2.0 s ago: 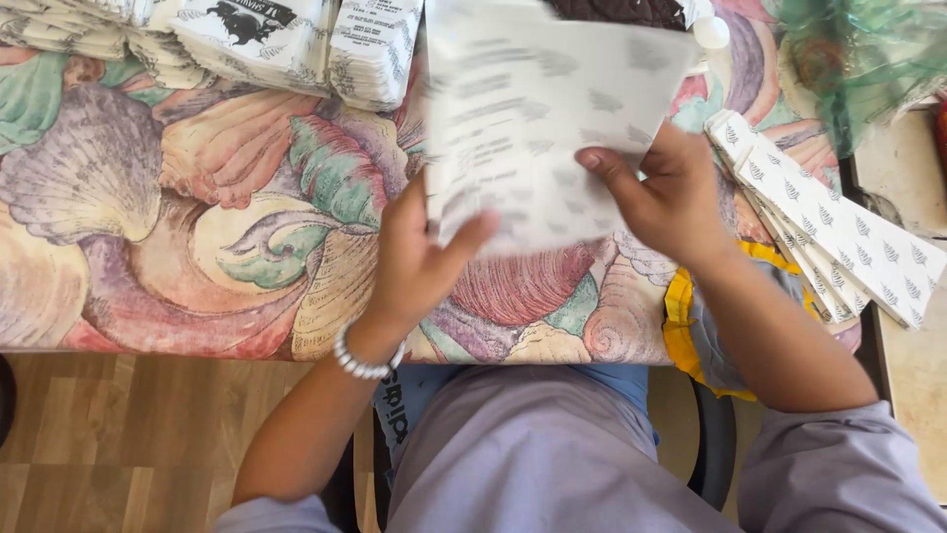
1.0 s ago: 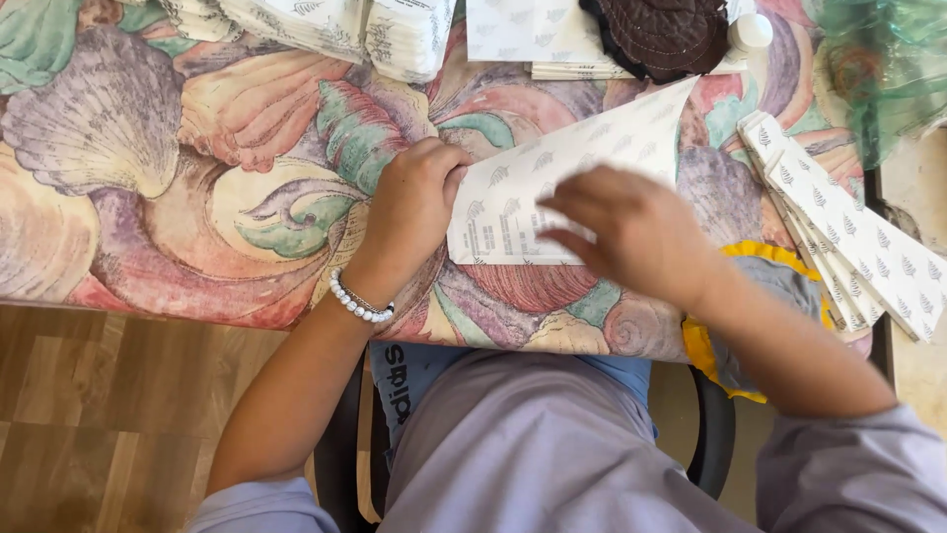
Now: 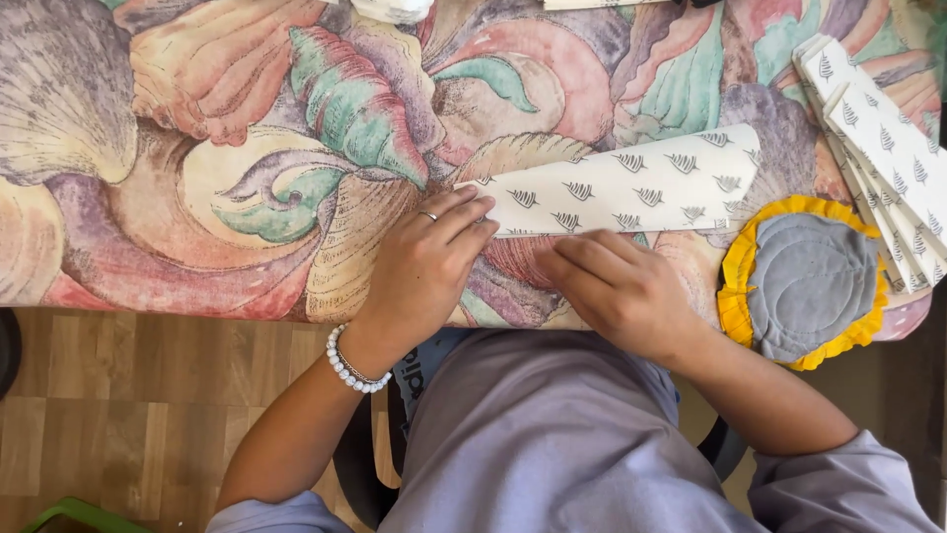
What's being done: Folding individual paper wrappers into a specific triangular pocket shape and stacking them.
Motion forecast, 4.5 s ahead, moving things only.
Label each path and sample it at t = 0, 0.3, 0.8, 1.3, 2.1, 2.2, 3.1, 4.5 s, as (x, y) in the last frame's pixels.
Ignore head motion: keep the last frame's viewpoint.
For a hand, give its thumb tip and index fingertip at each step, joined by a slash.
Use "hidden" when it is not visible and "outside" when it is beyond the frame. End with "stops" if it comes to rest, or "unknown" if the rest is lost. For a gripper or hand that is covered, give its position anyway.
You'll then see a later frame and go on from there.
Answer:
left hand: (482, 233)/(493, 225) (487, 236)/(496, 228) (495, 239)/(503, 231) (508, 237)/(510, 233) (508, 248)/(522, 238) (502, 246)/(521, 230) (489, 244)/(512, 222) (477, 230)/(507, 201)
right hand: (552, 268)/(541, 259) (548, 235)/(540, 233) (555, 230)/(547, 234) (592, 235)/(589, 236) (634, 232)/(628, 232) (658, 231)/(642, 220) (574, 238)/(561, 228) (590, 228)/(581, 223)

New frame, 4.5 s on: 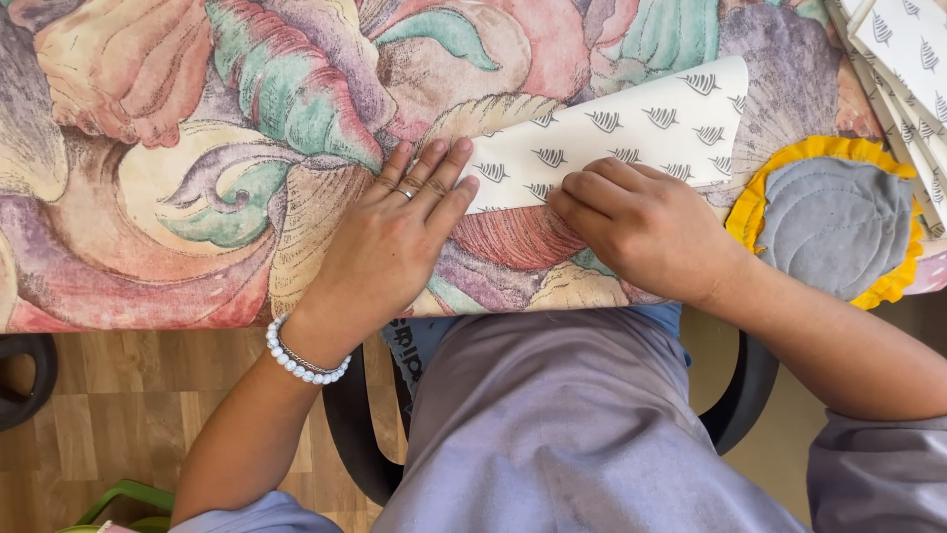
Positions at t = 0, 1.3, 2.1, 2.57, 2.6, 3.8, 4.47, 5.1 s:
white leaf-print paper wrapper: (599, 144) (570, 86) (563, 88) (564, 90) (565, 90) (598, 119) (590, 118) (589, 121)
left hand: (444, 213)/(475, 178) (414, 92)/(426, 81) (398, 111)/(404, 71) (398, 104)/(399, 67) (397, 104)/(400, 70) (441, 211)/(456, 202) (447, 208)/(448, 204) (468, 219)/(479, 203)
right hand: (569, 201)/(559, 196) (648, 74)/outside (661, 56)/outside (658, 53)/outside (657, 53)/outside (524, 225)/(505, 213) (511, 197)/(504, 194) (557, 189)/(545, 185)

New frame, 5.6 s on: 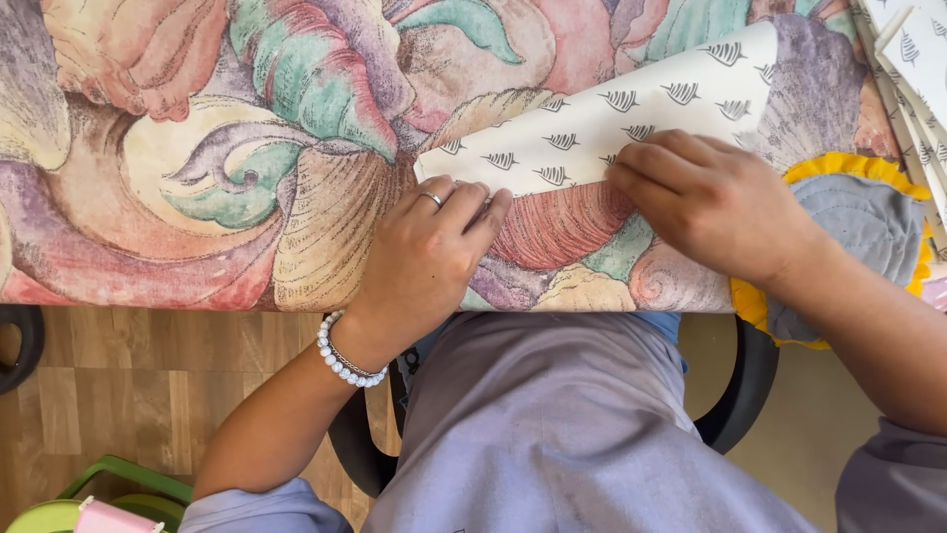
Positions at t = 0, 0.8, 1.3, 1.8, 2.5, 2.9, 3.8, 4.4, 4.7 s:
white leaf-print paper wrapper: (614, 123) (606, 124) (608, 124) (605, 120) (601, 121) (634, 106) (596, 117) stops
left hand: (475, 221)/(504, 195) (473, 214)/(502, 193) (485, 210)/(504, 189) (470, 209)/(489, 192) (468, 208)/(501, 169) (468, 205)/(500, 173) (486, 200)/(529, 200) (501, 185)/(540, 163) (489, 194)/(545, 153)
right hand: (639, 172)/(617, 172) (648, 172)/(622, 171) (579, 189)/(580, 186) (582, 183)/(574, 183) (602, 164)/(590, 150) (536, 123)/(526, 115) (655, 167)/(641, 162) (681, 169)/(661, 162) (660, 170)/(658, 165)

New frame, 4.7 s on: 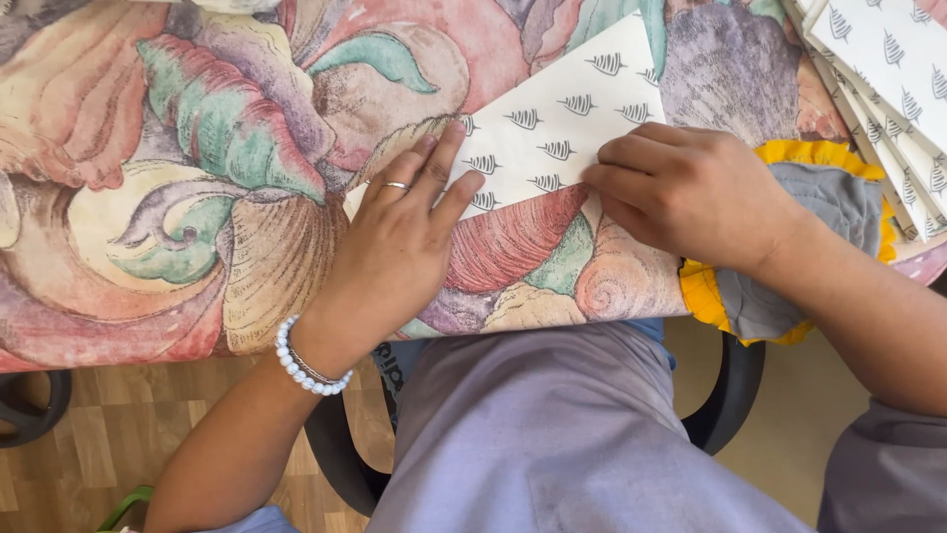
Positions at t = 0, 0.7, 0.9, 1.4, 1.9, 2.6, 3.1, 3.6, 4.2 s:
white leaf-print paper wrapper: (530, 136) (533, 134) (539, 134) (528, 140) (507, 154) (895, 21) outside outside outside
stack of folded triangular wrappers: (883, 86) (883, 86) (883, 86) (883, 86) (883, 86) (883, 86) (848, 122) (852, 75) (860, 95)
left hand: (430, 223)/(478, 178) (433, 218)/(479, 172) (432, 216)/(500, 176) (412, 225)/(514, 200) (425, 220)/(459, 147) outside/(613, 30) (780, 66)/outside outside (757, 1)/outside
right hand: (593, 184)/(592, 178) (649, 44)/(614, 26) (673, 45)/(643, 24) (588, 201)/(572, 198) (489, 131)/(489, 85) outside (899, 88)/outside outside (913, 48)/(933, 25)

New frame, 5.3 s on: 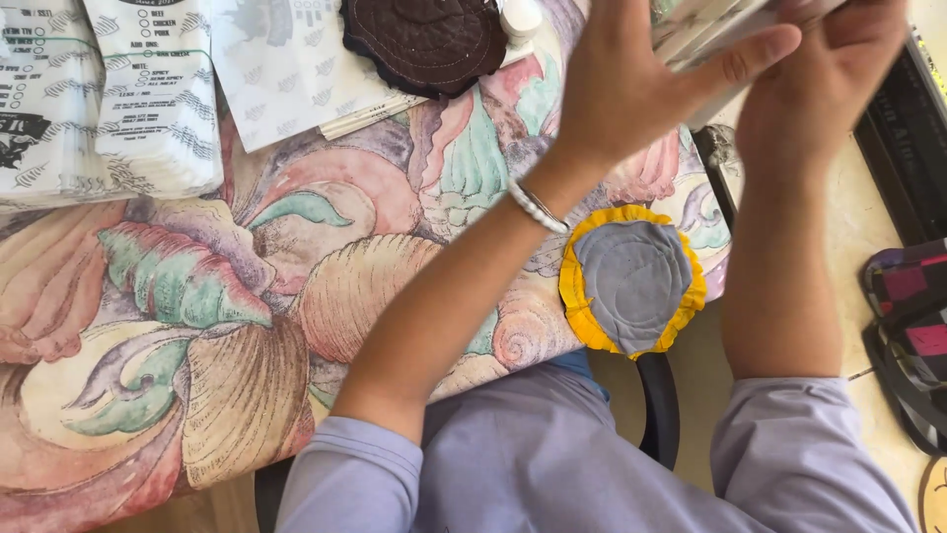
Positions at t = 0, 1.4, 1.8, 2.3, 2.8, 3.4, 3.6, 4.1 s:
stack of folded triangular wrappers: (725, 33) (648, 169) (619, 153) (615, 154) (608, 150) (604, 154) (604, 154) (614, 155)
left hand: (770, 53)/outside (579, 208)/(575, 134) (552, 189)/(565, 119) (544, 171)/(558, 144) (542, 176)/(545, 182) (538, 178)/(552, 182) (537, 180)/(549, 188) (542, 172)/(548, 181)
right hand: (768, 4)/outside (634, 134)/(623, 144) (625, 202)/(606, 100) (625, 201)/(605, 116) (613, 193)/(611, 188) (676, 204)/(645, 193) (679, 210)/(658, 193) (672, 213)/(657, 201)

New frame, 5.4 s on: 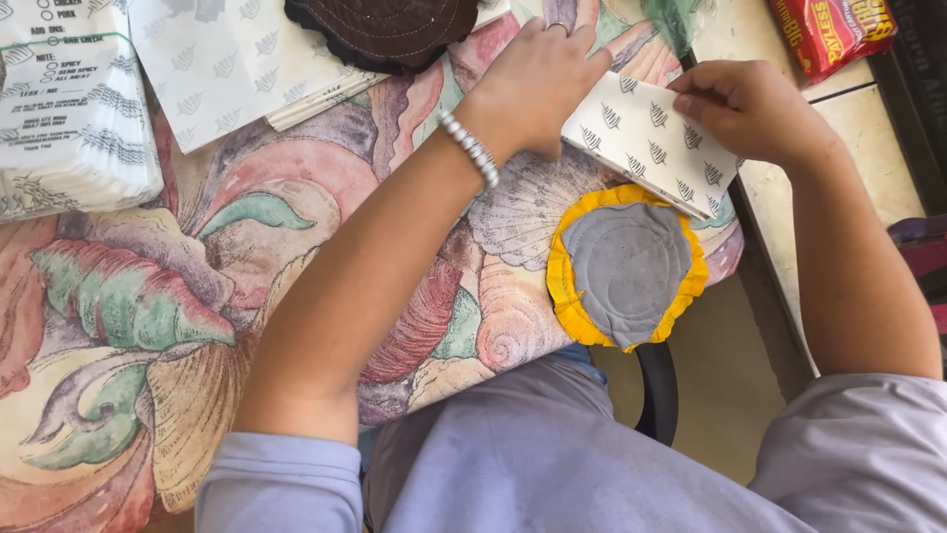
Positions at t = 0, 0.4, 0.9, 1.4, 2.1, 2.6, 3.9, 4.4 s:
stack of folded triangular wrappers: (639, 133) (628, 121) (624, 111) (635, 127) (640, 127) (655, 111) (678, 140) (678, 140)
white leaf-print paper wrapper: (215, 67) (215, 67) (215, 67) (215, 67) (215, 67) (215, 67) outside (204, 33)
left hand: (553, 158)/(601, 62) (579, 107)/(584, 117) (589, 169)/(615, 132) (579, 125)/(629, 71) (575, 136)/(624, 47) (314, 144)/(287, 87) (301, 116)/(299, 94) (291, 94)/(291, 99)
right hand: (681, 101)/(674, 104) (671, 101)/(663, 99) (658, 183)/(643, 174) (642, 183)/(641, 171) (666, 94)/(650, 82) (654, 70)/(657, 38) (291, 53)/(268, 37) (297, 35)/(309, 17)

